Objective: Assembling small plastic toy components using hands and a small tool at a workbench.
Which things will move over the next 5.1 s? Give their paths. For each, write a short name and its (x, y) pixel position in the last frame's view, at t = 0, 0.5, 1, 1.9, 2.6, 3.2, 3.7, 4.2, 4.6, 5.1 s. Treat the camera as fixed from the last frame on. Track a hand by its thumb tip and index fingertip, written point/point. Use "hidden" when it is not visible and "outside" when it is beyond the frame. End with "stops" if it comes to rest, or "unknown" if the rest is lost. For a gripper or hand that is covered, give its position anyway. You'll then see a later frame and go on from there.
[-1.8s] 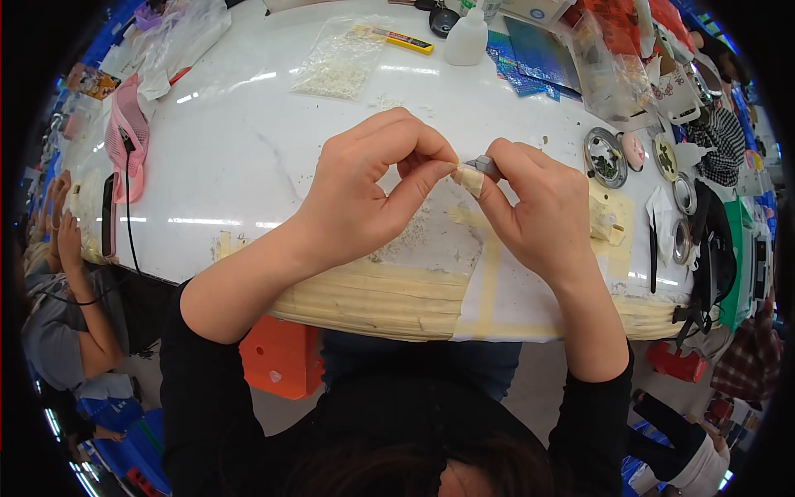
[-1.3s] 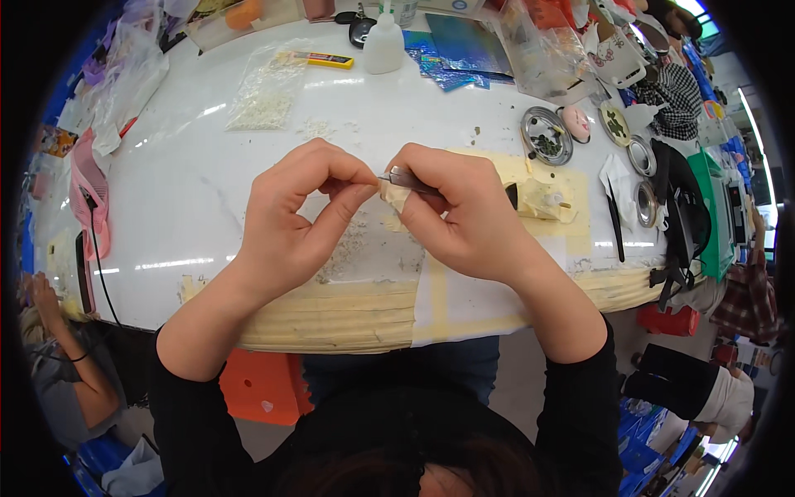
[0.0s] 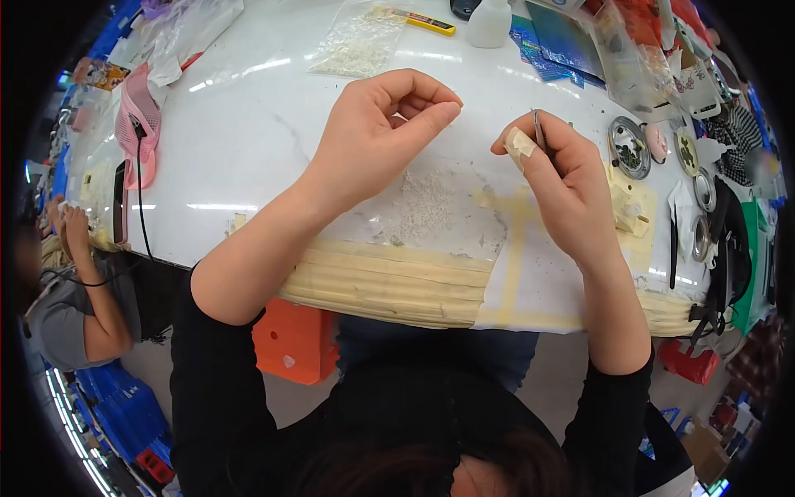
metal craft knife blade: (540, 132) (550, 130) (547, 133) (546, 158) (551, 151) (546, 155) (556, 142) (555, 139) (562, 138) (559, 144)
clear bag of small white parts: (358, 41) (358, 41) (358, 41) (358, 41) (358, 41) (358, 41) (358, 41) (358, 41) (358, 41) (356, 14)
tiny white plastic piece: (461, 107) (447, 100) hidden hidden hidden hidden hidden hidden hidden hidden
left hand: (453, 114)/(453, 112) (434, 104)/(436, 96) (455, 177)/(449, 165) (473, 140)/(473, 144) (477, 156)/(483, 145) (463, 132)/(465, 118) (407, 66)/(403, 65) (450, 114)/(436, 110) (457, 118)/(442, 113) (409, 64)/(383, 38)
right hand: (516, 142)/(506, 154) (520, 138)/(515, 151) (517, 142)/(520, 154) (507, 170)/(499, 153) (505, 159)/(508, 150) (505, 159)/(510, 155) (517, 146)/(521, 149) stops

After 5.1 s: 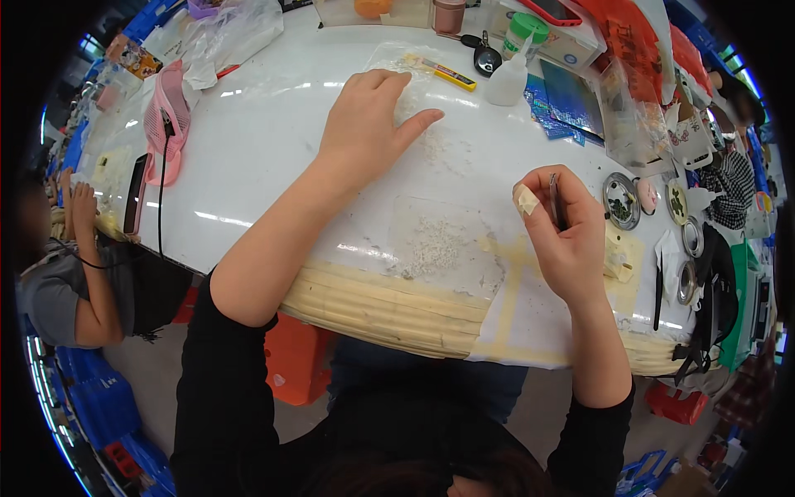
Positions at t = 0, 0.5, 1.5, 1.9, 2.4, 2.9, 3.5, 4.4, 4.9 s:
metal craft knife blade: (555, 199) (554, 199) (550, 201) (549, 201) (547, 198) (548, 198) (547, 188) (525, 157) (521, 176)
clear bag of small white parts: (393, 62) (385, 57) (394, 54) (384, 54) (364, 71) stops
left hand: (432, 115)/(411, 87) (378, 65)/(384, 66) (364, 61)/(380, 53) (355, 59)/(375, 50) (371, 66)/(365, 43) (462, 172)/(449, 102) (457, 154)/(444, 132) (436, 206)/(428, 199) (461, 160)/(471, 158)
right hand: (520, 196)/(524, 197) (520, 194)/(524, 197) (514, 196)/(518, 199) (514, 198)/(518, 198) (513, 196)/(516, 197) (513, 194)/(516, 198) (514, 188)/(519, 187) (486, 165)/(495, 164) (493, 190)/(495, 171)

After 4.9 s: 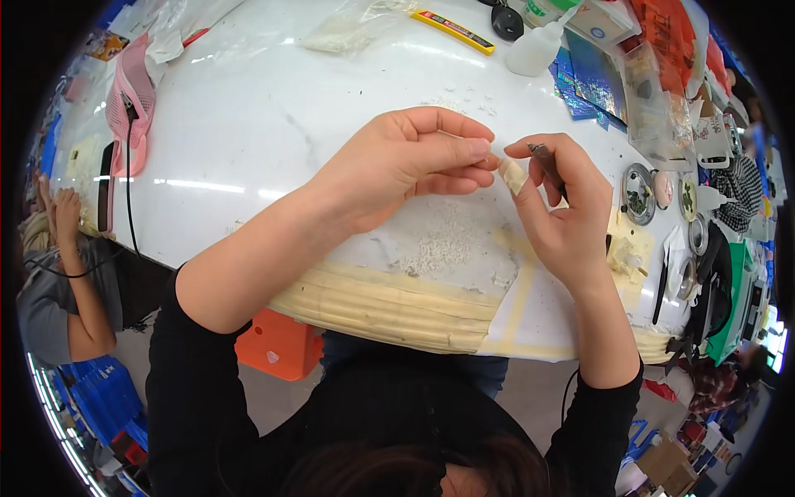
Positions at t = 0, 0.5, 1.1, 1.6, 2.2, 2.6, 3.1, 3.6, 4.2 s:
metal craft knife blade: (547, 164) (531, 183) (536, 177) (534, 188) (550, 196) (535, 167) (554, 179) (556, 190) (535, 192)
left hand: (479, 141)/(488, 136) (483, 159)/(486, 130) (479, 177)/(492, 161) (478, 178)/(487, 166) (481, 159)/(492, 159) (480, 163)/(493, 157) (489, 160)/(497, 172) (490, 169)/(490, 194) (482, 178)/(492, 165)
right hand: (513, 176)/(518, 155) (507, 188)/(507, 169) (515, 184)/(520, 167) (515, 192)/(506, 163) (520, 200)/(500, 152) (494, 193)/(518, 168) (529, 183)/(519, 153) (522, 189)/(507, 169) (523, 189)/(515, 167)

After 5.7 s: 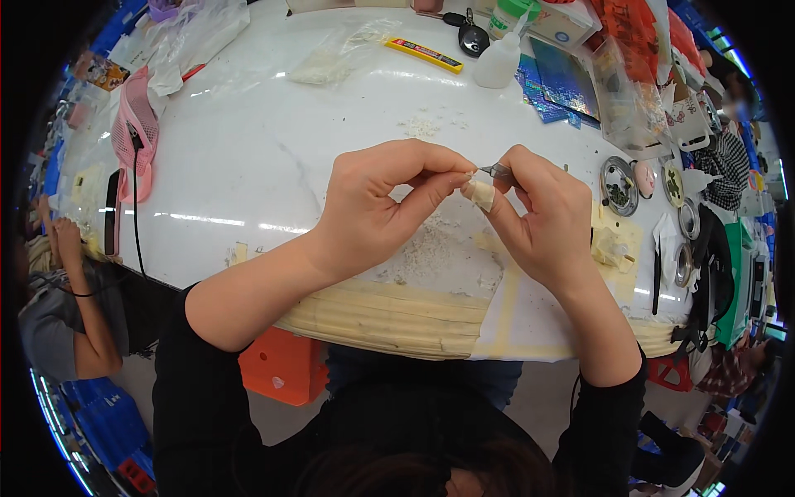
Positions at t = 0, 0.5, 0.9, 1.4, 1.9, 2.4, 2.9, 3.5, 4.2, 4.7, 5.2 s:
metal craft knife blade: (499, 173) (495, 179) (496, 179) (498, 191) (497, 184) (502, 188) (519, 207) (530, 196) (530, 192) (501, 173) (496, 177)
right hand: (470, 192)/(505, 186) (466, 190)/(502, 195) (469, 191)/(500, 198) (478, 201)/(494, 199) (474, 197)/(500, 197) (474, 200)/(497, 200) (504, 197)/(474, 166) (485, 195)/(479, 180) (486, 189)/(483, 174) (482, 186)/(519, 181) (479, 185)/(514, 184)

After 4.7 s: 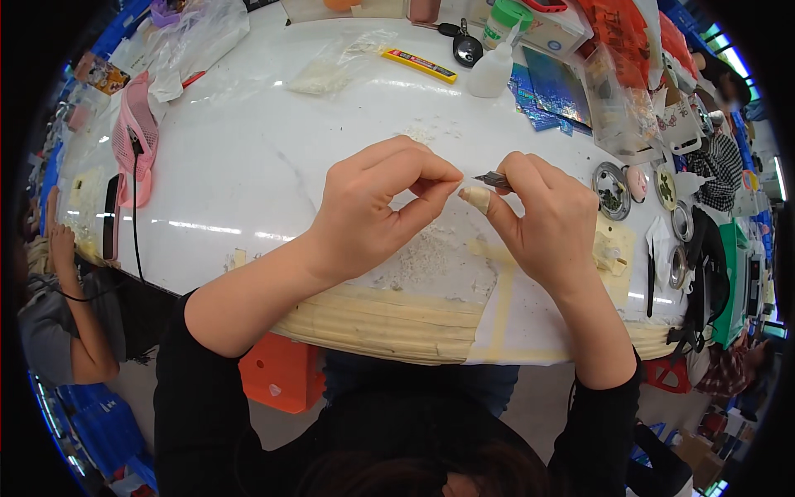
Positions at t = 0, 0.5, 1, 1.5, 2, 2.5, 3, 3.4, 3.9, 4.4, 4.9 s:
metal craft knife blade: (494, 180) (490, 184) (488, 186) (492, 185) (489, 185) (489, 189) (499, 185) (513, 195) (519, 192) stops
tiny white plastic piece: (462, 180) (464, 184) (463, 186) (464, 185) (463, 185) (463, 181) (453, 174) (460, 187) (465, 182) (464, 187) (410, 135)
left hand: (442, 186)/(454, 177) (444, 185)/(456, 178) (442, 185)/(455, 180) (444, 187)/(456, 180) (441, 185)/(457, 180) (446, 188)/(453, 179) (446, 172)/(445, 181) (454, 189)/(454, 194) (445, 174)/(460, 184) (453, 186)/(455, 192) (405, 137)/(397, 140)
right hand: (476, 193)/(512, 188) (473, 193)/(507, 191) (475, 194)/(503, 194) (479, 192)/(507, 192) (477, 192)/(506, 192) (480, 198)/(503, 195) (485, 196)/(493, 187) (491, 200)/(470, 181) (491, 196)/(477, 180) (484, 197)/(476, 182) (485, 193)/(479, 181)

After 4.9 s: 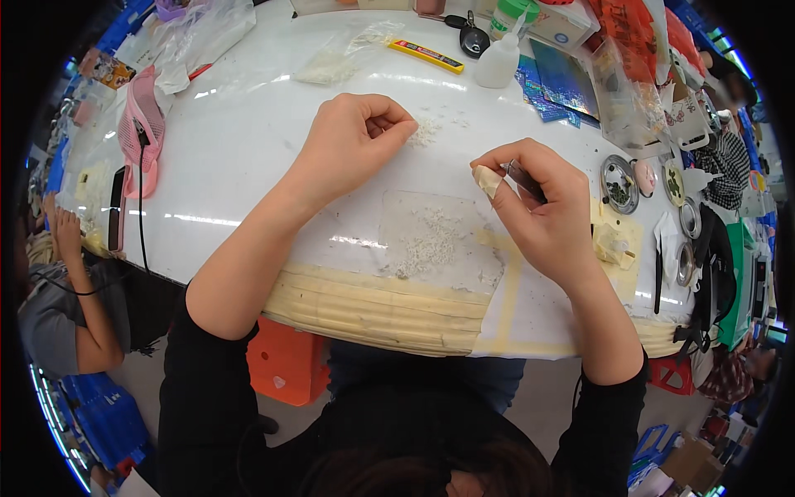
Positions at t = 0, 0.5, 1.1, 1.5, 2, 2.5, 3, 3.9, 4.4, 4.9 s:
metal craft knife blade: (524, 179) (524, 178) (525, 179) (527, 183) (523, 186) (509, 196) (518, 191) (518, 194) (515, 193) (501, 172)
tiny white plastic piece: hidden hidden (447, 172) (465, 169) (466, 173) (472, 182) (475, 174) stops
left hand: (412, 127)/(404, 130) (423, 187)/(413, 183) (441, 178)/(426, 175) (451, 166)/(433, 148) (455, 175)/(437, 149) (458, 177)/(450, 156) (462, 178)/(476, 173) (460, 182)/(473, 173) (456, 186)/(466, 175) (448, 181)/(468, 169)
right hand: (492, 182)/(486, 170) (492, 182)/(490, 171) (491, 181)/(490, 171) (491, 187)/(481, 171) (491, 189)/(481, 172) (489, 203)/(487, 177) (493, 194)/(492, 171) (490, 198)/(493, 175) (488, 200)/(492, 176) (479, 188)/(507, 183)

